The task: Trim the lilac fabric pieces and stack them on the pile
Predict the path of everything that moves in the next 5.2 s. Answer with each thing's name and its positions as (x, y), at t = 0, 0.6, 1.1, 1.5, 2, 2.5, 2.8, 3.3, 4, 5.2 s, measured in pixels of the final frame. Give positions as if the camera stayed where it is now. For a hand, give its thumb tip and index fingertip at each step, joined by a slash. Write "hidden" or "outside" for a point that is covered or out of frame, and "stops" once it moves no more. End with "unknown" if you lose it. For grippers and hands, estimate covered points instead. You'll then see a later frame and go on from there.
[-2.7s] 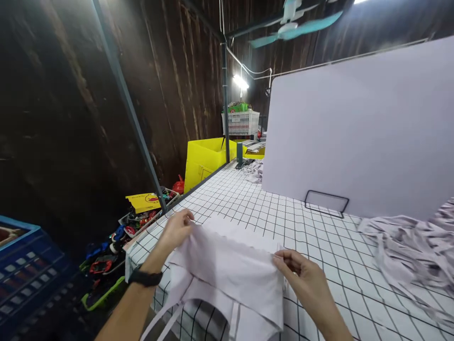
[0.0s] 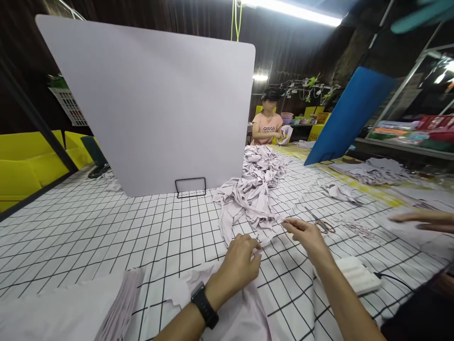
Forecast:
lilac fabric piece with straps: (231, 308) (240, 316) (239, 316) (248, 320) (228, 316) (235, 311) (218, 318) (214, 314) (211, 311) (223, 263)
left hand: (259, 255)/(264, 253) (203, 269)/(208, 261) (181, 317)/(196, 300) (186, 293)/(189, 308) (180, 277)/(178, 297) (163, 280)/(175, 279) (157, 272)/(166, 270) (151, 266)/(157, 268) (144, 263)/(158, 259) (66, 248)/(70, 252)
right hand: (278, 220)/(280, 225) (277, 277)/(279, 274) (279, 330)/(277, 322) (293, 309)/(286, 290) (245, 316)/(249, 302) (282, 329)/(278, 325) (263, 311)/(264, 307) outside outside (324, 221)/(317, 220)

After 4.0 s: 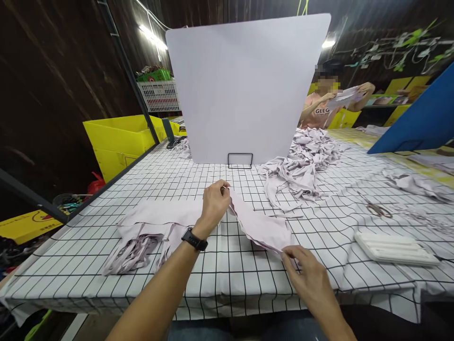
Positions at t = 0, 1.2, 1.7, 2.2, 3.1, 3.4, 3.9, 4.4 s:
lilac fabric piece with straps: (262, 230) (292, 178) (380, 184) (293, 284) (257, 239) (257, 239) (261, 241) (268, 242)
left hand: (224, 191)/(232, 191) (217, 156)/(220, 157) (221, 165)/(215, 160) (218, 249)/(209, 250) (309, 255)/(310, 243) (318, 269)/(314, 246) (318, 268)/(313, 245) (314, 259)/(315, 241)
right hand: (285, 253)/(282, 258) (375, 165)/(369, 168) unknown

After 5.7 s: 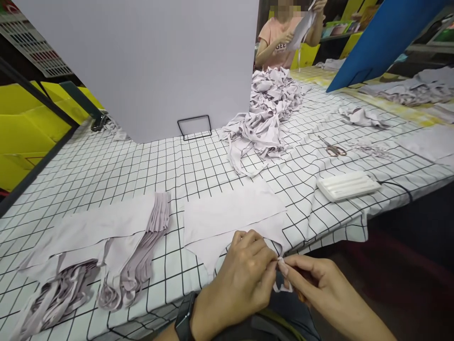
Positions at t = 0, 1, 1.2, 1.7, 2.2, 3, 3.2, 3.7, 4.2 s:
lilac fabric piece with straps: (234, 218) (228, 210) (226, 209) (225, 206) (224, 206) (227, 209) (230, 211) (235, 219) (230, 225)
left hand: (273, 261)/(276, 271) (252, 219)/(256, 223) (252, 217)/(256, 224) (255, 216)/(257, 226) (254, 217)/(256, 226) (253, 222)/(255, 229) (254, 227)/(258, 226) (208, 252)/(211, 241) (216, 259)/(215, 243)
right hand: (276, 269)/(285, 290) (264, 220)/(268, 237) (259, 214)/(264, 231) (257, 209)/(264, 225) (255, 208)/(263, 224) (261, 223)/(264, 232) (283, 253)/(284, 244) (220, 293)/(220, 282) outside

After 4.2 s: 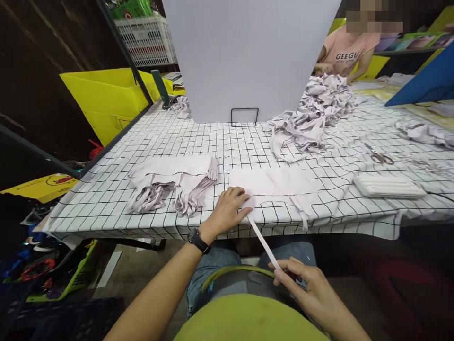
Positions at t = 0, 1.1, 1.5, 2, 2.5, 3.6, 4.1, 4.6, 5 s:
lilac fabric piece with straps: (271, 184) (271, 177) (269, 171) (268, 170) (266, 168) (264, 163) stops
left hand: (251, 209)/(252, 200) (271, 223)/(272, 222) (262, 209)/(264, 212) (252, 191)/(255, 195) (255, 189)/(256, 194) (256, 189)/(257, 195) (256, 189)/(257, 196) stops
right hand: (273, 270)/(273, 284) (277, 222)/(276, 239) (265, 208)/(266, 227) (259, 189)/(262, 204) (258, 182)/(260, 194) (257, 176)/(260, 191) (257, 182)/(260, 195) (256, 181)/(264, 195) (255, 181)/(265, 196)

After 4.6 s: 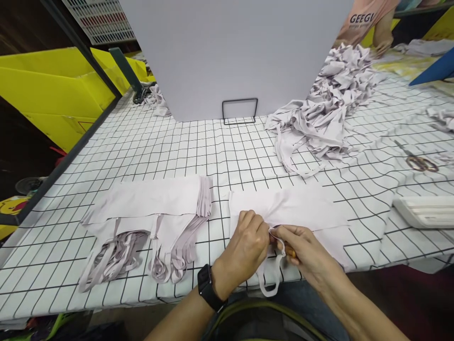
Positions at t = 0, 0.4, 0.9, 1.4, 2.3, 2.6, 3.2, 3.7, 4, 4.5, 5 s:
lilac fabric piece with straps: (285, 211) (286, 212) (288, 219) (294, 216) hidden hidden (128, 228) (134, 208) stops
lilac fabric piece with straps: hidden hidden hidden hidden hidden hidden hidden hidden (289, 147) (290, 205) (325, 203)
left hand: (264, 231)/(267, 240) (262, 229)/(266, 237) (242, 223)/(250, 219) (237, 197)/(238, 197) (100, 101)/(122, 107) unknown
right hand: (269, 226)/(280, 245) (268, 227)/(283, 248) (320, 207)/(323, 219) (332, 187)/(335, 186) unknown

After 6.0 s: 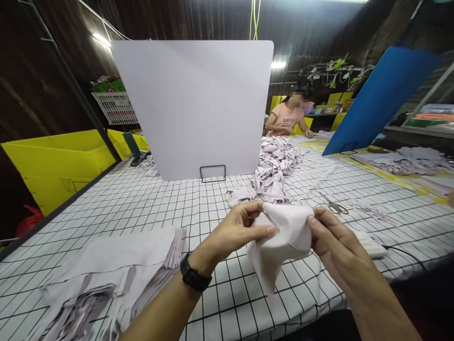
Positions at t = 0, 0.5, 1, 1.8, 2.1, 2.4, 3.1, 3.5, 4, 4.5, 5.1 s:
lilac fabric piece with straps: (279, 237) (254, 250) (232, 255) (256, 237) (253, 235) (241, 270) (246, 270) (242, 269) (242, 283) (244, 281) (247, 275)
left hand: (285, 233)/(282, 218) (249, 227)/(246, 215) (250, 220)/(254, 202) (218, 228)/(209, 237) (223, 230)/(218, 240) (217, 313)/(219, 312) (213, 269)/(214, 272) (217, 246)/(220, 249) (207, 235)/(214, 244) (211, 239)/(216, 244) (214, 236)/(211, 245)
right hand: (307, 218)/(301, 217) (278, 213)/(279, 219) (249, 222)/(239, 204) (274, 208)/(278, 213) (278, 216)/(279, 217) (289, 306)/(285, 300) (267, 262)/(267, 259) (256, 251)/(257, 257) (263, 261)/(261, 265) (278, 263)/(269, 269) (272, 251)/(254, 223)

